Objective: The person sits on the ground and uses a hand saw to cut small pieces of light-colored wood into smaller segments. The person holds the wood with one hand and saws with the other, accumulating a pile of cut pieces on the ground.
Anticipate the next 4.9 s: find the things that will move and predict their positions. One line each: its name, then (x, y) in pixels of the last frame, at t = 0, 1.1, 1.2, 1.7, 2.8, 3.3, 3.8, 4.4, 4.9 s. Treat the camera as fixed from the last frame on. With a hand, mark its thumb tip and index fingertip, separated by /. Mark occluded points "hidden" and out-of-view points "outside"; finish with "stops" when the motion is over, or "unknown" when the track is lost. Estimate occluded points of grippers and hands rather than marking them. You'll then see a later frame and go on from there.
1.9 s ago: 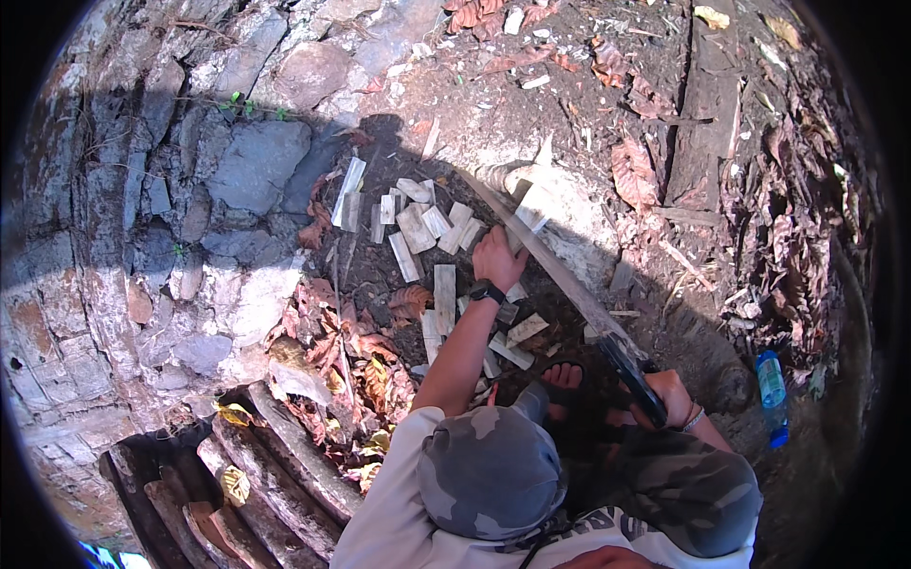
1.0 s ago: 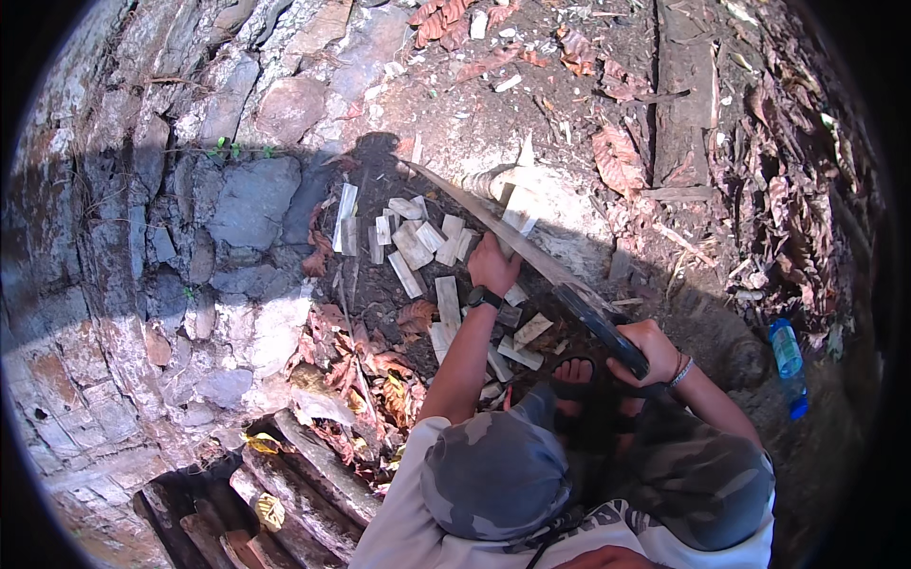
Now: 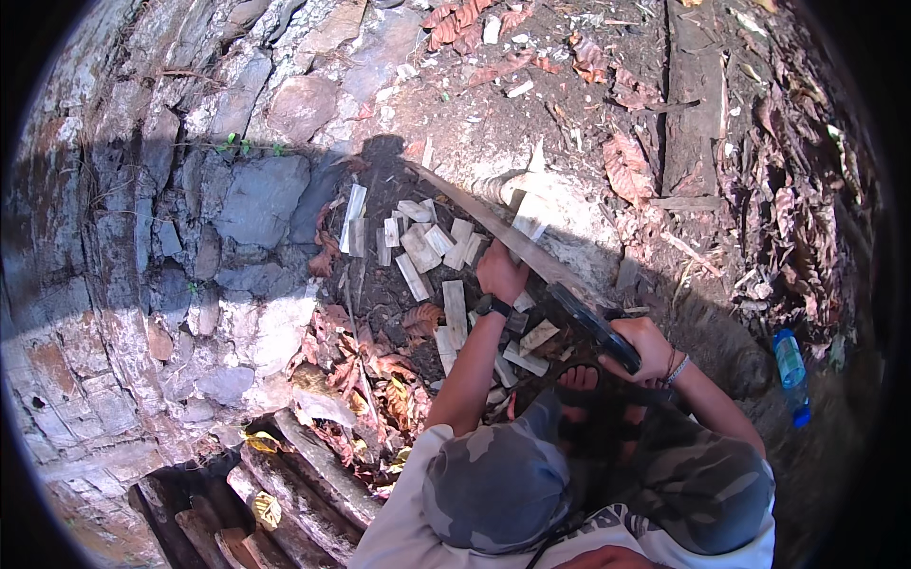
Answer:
hand saw with black handle: (530, 255) (558, 269) (571, 270) (576, 266) (699, 229) (724, 249) (711, 253) (648, 254) (580, 264)
pale flat wood piece: (527, 228) (524, 223) (531, 225) (535, 244) (552, 242) (623, 284) (525, 240) (531, 228) (534, 232)
left hand: (526, 260)/(507, 246) (530, 255)/(507, 245) (534, 256)/(510, 244) (537, 270)/(515, 251) (524, 284)/(509, 236) (576, 328)/(577, 255) (527, 266)/(502, 258) (537, 248)/(513, 244) (540, 249)/(517, 246)
right hand: (607, 362)/(614, 346) (643, 370)/(657, 363) (651, 376)/(662, 368) (670, 385)/(676, 373) (700, 361)/(704, 361) (709, 371)/(712, 369) (704, 367)/(708, 366) (690, 375)/(697, 365) (660, 368)/(665, 358)

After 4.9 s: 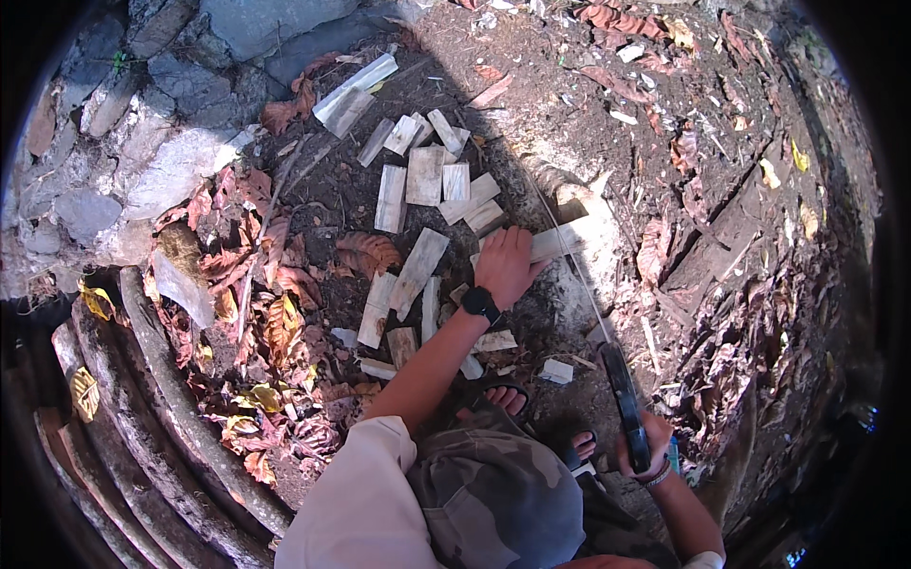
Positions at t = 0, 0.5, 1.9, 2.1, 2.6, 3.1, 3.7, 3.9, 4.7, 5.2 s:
hand saw with black handle: (592, 309) (578, 317) (577, 341) (573, 327) (572, 321) (568, 302) (559, 274) (569, 349) (564, 292) (569, 308)
right hand: (620, 437)/(629, 432) (587, 430)/(592, 419) (570, 455)/(577, 446) (568, 445)/(577, 441) (565, 444)/(579, 444) (565, 427)/(579, 427) (563, 418)/(579, 418) (568, 480)/(580, 477) (564, 429)/(572, 426) (568, 437)/(576, 431)

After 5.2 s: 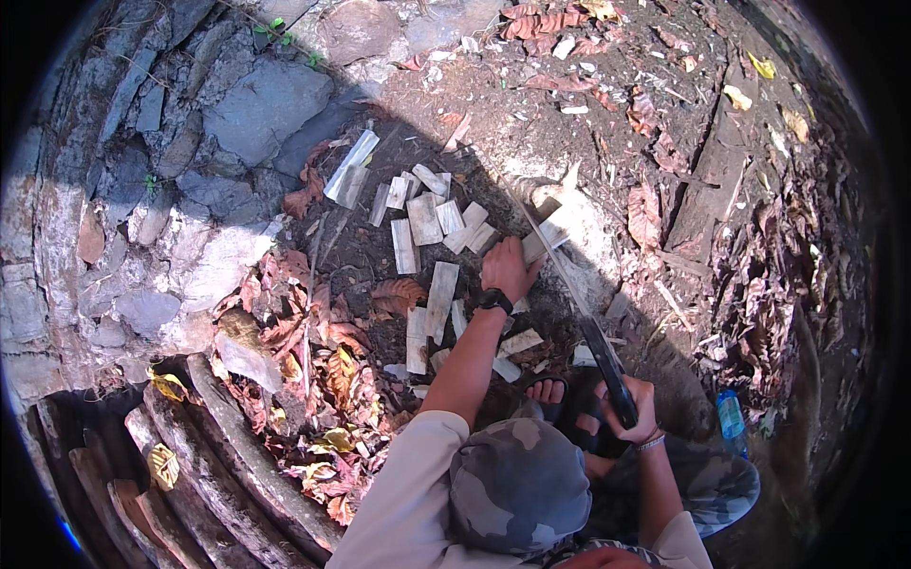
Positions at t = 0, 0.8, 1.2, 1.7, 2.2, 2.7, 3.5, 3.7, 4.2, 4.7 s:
hand saw with black handle: (572, 290) (576, 293) (597, 331) (595, 326) (586, 310) (592, 317) (610, 358) (579, 299) (572, 290) (556, 268)
right hand: (605, 408)/(611, 401) (609, 410)/(612, 408) (617, 441)/(620, 429) (616, 432)/(621, 426) (613, 422)/(615, 411) (615, 426)/(618, 419) (623, 467)/(626, 456) (607, 415)/(612, 407) (610, 418)/(615, 408) (598, 396)/(608, 390)

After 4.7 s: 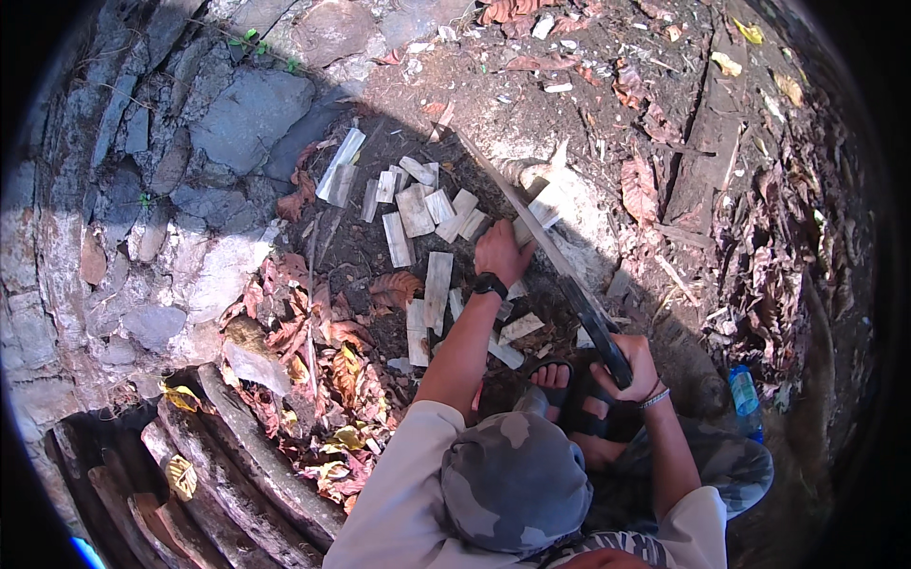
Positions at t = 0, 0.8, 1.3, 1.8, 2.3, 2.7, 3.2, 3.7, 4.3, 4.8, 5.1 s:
hand saw with black handle: (548, 249) (594, 307) (615, 318) (622, 332) (615, 321) (610, 320) (663, 236) (641, 247) (629, 250) stops
pale flat wood piece: (531, 222) (528, 210) (523, 211) (534, 211) (525, 207) (513, 207) (527, 230) (520, 247) (480, 262) (427, 268) (429, 276)
left hand: (532, 243)/(511, 233) (528, 234)/(505, 230) (528, 231)/(502, 228) (533, 238)/(509, 231) (532, 232)/(504, 228) (525, 225)/(511, 219) (528, 261)/(502, 250) (513, 276)/(492, 258) (484, 276)/(467, 262) (429, 294)/(410, 280) (430, 308)/(406, 291)
right hand: (601, 378)/(612, 371) (637, 439)/(651, 429) (665, 449)/(681, 439) (659, 459)/(676, 448) (657, 452)/(679, 441) (651, 456)/(666, 442) (659, 362)/(671, 363) (638, 364)/(647, 347) (619, 371)/(625, 344) (625, 372)/(624, 341) (628, 372)/(625, 342)

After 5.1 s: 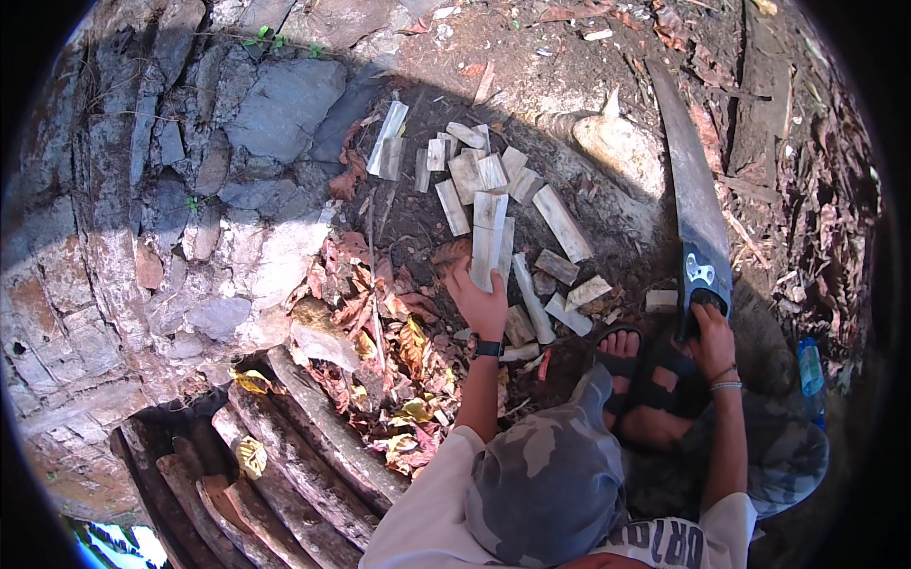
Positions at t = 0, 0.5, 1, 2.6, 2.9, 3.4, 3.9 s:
tan-brown wood piece: hidden hidden (741, 520) (725, 502) (720, 529) hidden hidden
left hand: (492, 274)/(466, 258) (525, 348)/(511, 331) (532, 247)/(525, 226) (781, 466)/(816, 430) (774, 457)/(809, 425) (759, 454)/(803, 427) (747, 392)/(779, 337)
right hand: (697, 340)/(695, 306) (689, 335)/(692, 303) (677, 369)/(697, 341) (687, 523)/(692, 536) (688, 548)/(697, 560) unknown

